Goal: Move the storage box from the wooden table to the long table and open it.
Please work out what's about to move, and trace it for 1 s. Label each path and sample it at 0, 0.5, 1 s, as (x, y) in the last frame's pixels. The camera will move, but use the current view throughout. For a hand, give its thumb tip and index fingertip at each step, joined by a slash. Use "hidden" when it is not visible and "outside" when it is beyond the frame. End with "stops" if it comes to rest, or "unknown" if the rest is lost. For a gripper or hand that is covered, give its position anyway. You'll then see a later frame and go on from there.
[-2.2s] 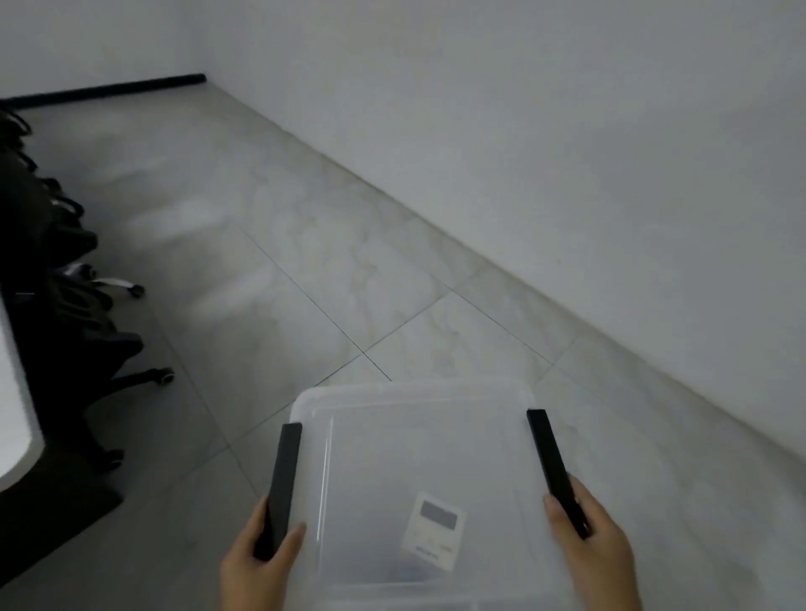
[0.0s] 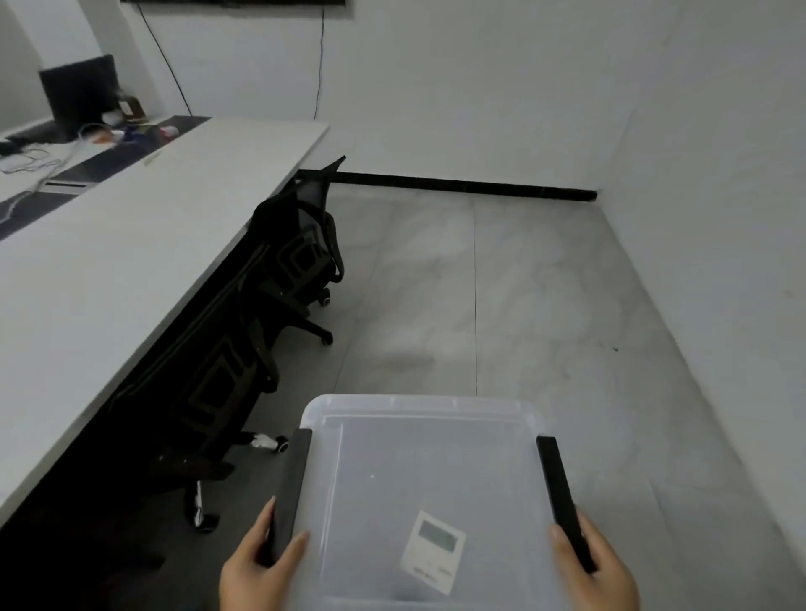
clear plastic storage box with black latches: (426, 529) (450, 266) (438, 176)
clear plastic box lid: (426, 506) (449, 257) (437, 173)
white electronic hygrometer: (433, 552) (454, 271) (442, 181)
left hand: (314, 533)/(289, 496) (395, 263)/(379, 253) (401, 179)/(390, 176)
right hand: (547, 530)/(554, 505) (511, 266)/(518, 262) (477, 171)/(482, 169)

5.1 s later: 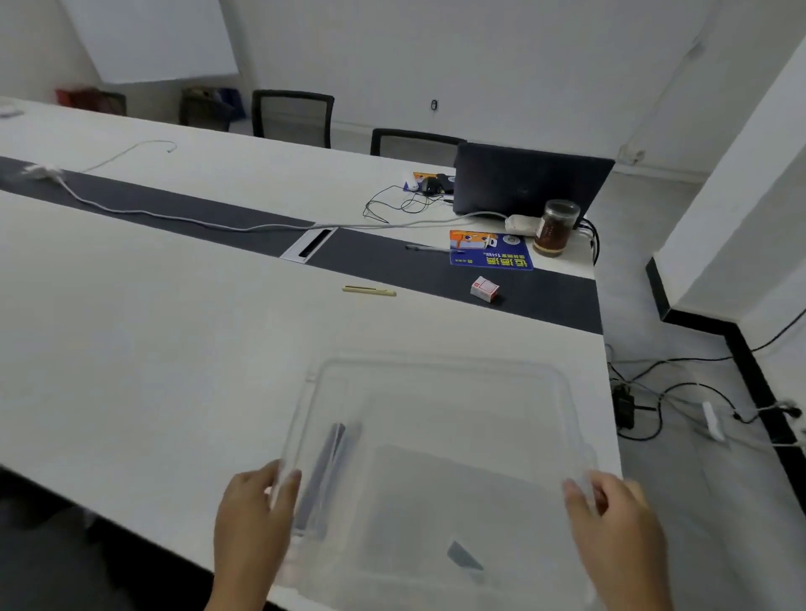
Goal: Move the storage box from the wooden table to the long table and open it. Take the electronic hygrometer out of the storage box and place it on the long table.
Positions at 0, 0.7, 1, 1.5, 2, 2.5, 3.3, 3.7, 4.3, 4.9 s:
clear plastic storage box with black latches: (453, 517) (453, 517) (453, 517) (468, 546) (466, 545) (467, 506) stops
clear plastic box lid: (435, 479) (204, 435) (197, 433) (208, 425) stops
white electronic hygrometer: (458, 566) (458, 566) (458, 566) (458, 566) (436, 546) (425, 434) (419, 390) (439, 386) (495, 344) (480, 334)
left hand: (292, 470)/(289, 465) (130, 476)/(102, 498) (144, 475)/(104, 482) (342, 448)/(344, 417) (348, 454)/(352, 425) (413, 458)/(422, 400) (394, 416)/(410, 383) (416, 394)/(432, 372) (398, 392)/(403, 384) (400, 389)/(401, 378)
right hand: (564, 484)/(576, 479) (294, 403)/(301, 394) (279, 406)/(303, 390) (430, 523)/(452, 495) (424, 578)/(448, 526) (426, 466)/(423, 421) (419, 429)/(422, 387) (453, 404)/(443, 399) (499, 346)/(510, 340) (481, 335)/(492, 336)

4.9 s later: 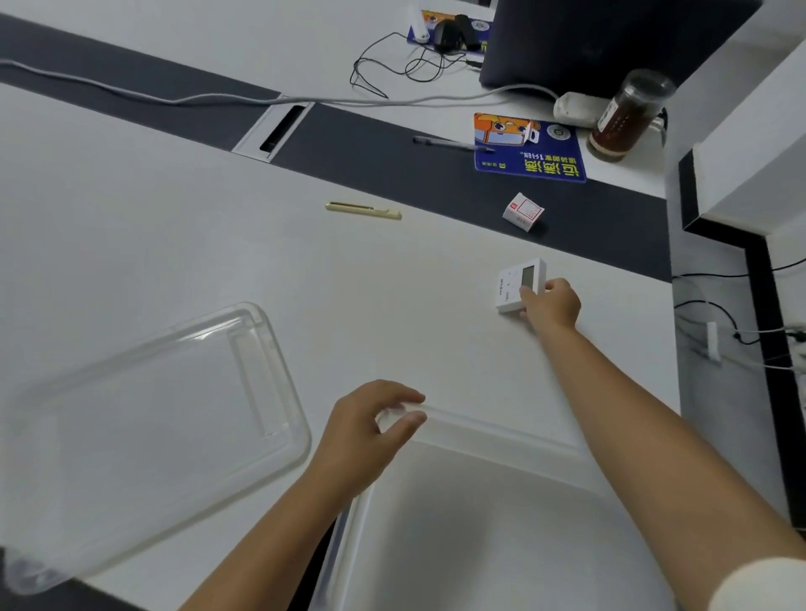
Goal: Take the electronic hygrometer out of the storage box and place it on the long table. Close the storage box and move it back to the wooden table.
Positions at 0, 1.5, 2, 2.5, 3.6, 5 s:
clear plastic storage box with black latches: (491, 529) (491, 529) (491, 529) (510, 593) (499, 537) (508, 529)
clear plastic box lid: (151, 441) (98, 396) (492, 576) outside (521, 558) (527, 551)
left hand: (425, 409)/(433, 408) outside (336, 468)/(311, 494) (365, 521)/(337, 554) (371, 518)/(335, 471) (392, 511)/(354, 511)
right hand: (525, 290)/(537, 290) (248, 316)/(270, 291) (712, 597)/(722, 560) outside (681, 603)/outside (665, 601)/outside

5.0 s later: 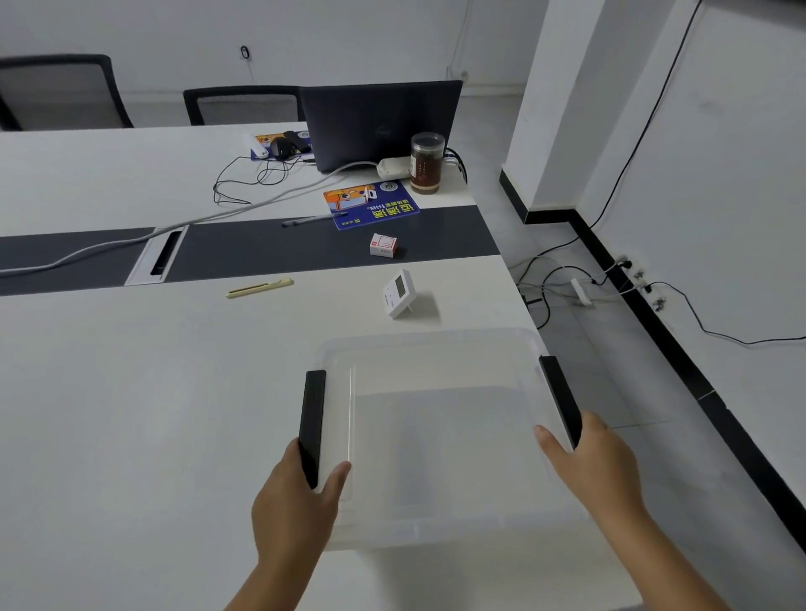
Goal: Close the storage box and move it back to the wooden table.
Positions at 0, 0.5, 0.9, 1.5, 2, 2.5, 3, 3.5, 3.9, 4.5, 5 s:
clear plastic storage box with black latches: (447, 454) (445, 457) (442, 520) outside hidden hidden hidden hidden hidden hidden hidden
clear plastic box lid: (441, 435) (441, 438) (430, 504) hidden hidden hidden hidden hidden hidden hidden hidden
left hand: (345, 458)/(316, 467) (358, 465)/(319, 417) outside unknown
right hand: (538, 426)/(571, 432) (537, 449)/(563, 393) (513, 444)/(500, 379) outside unknown

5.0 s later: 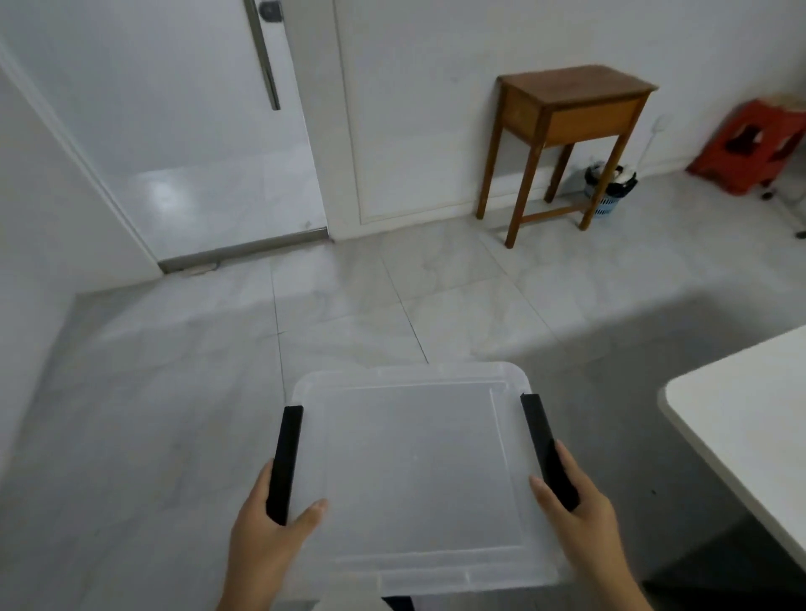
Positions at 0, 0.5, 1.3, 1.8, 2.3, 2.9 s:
clear plastic storage box with black latches: (416, 481) (476, 268) (558, 134) (636, 101) (632, 59) (595, 51)
clear plastic box lid: (416, 469) (477, 264) (560, 132) (637, 98) (631, 56) (593, 48)
left hand: (328, 498)/(293, 451) (427, 266)/(409, 247) (527, 127)/(516, 119) (608, 96)/(590, 95) (605, 63)/(587, 59) (583, 51)/(564, 50)
right hand: (529, 483)/(549, 439) (542, 279)/(562, 270) (602, 146)/(618, 143) (679, 102)/(691, 99) (669, 52)/(675, 47) (616, 49)/(616, 46)

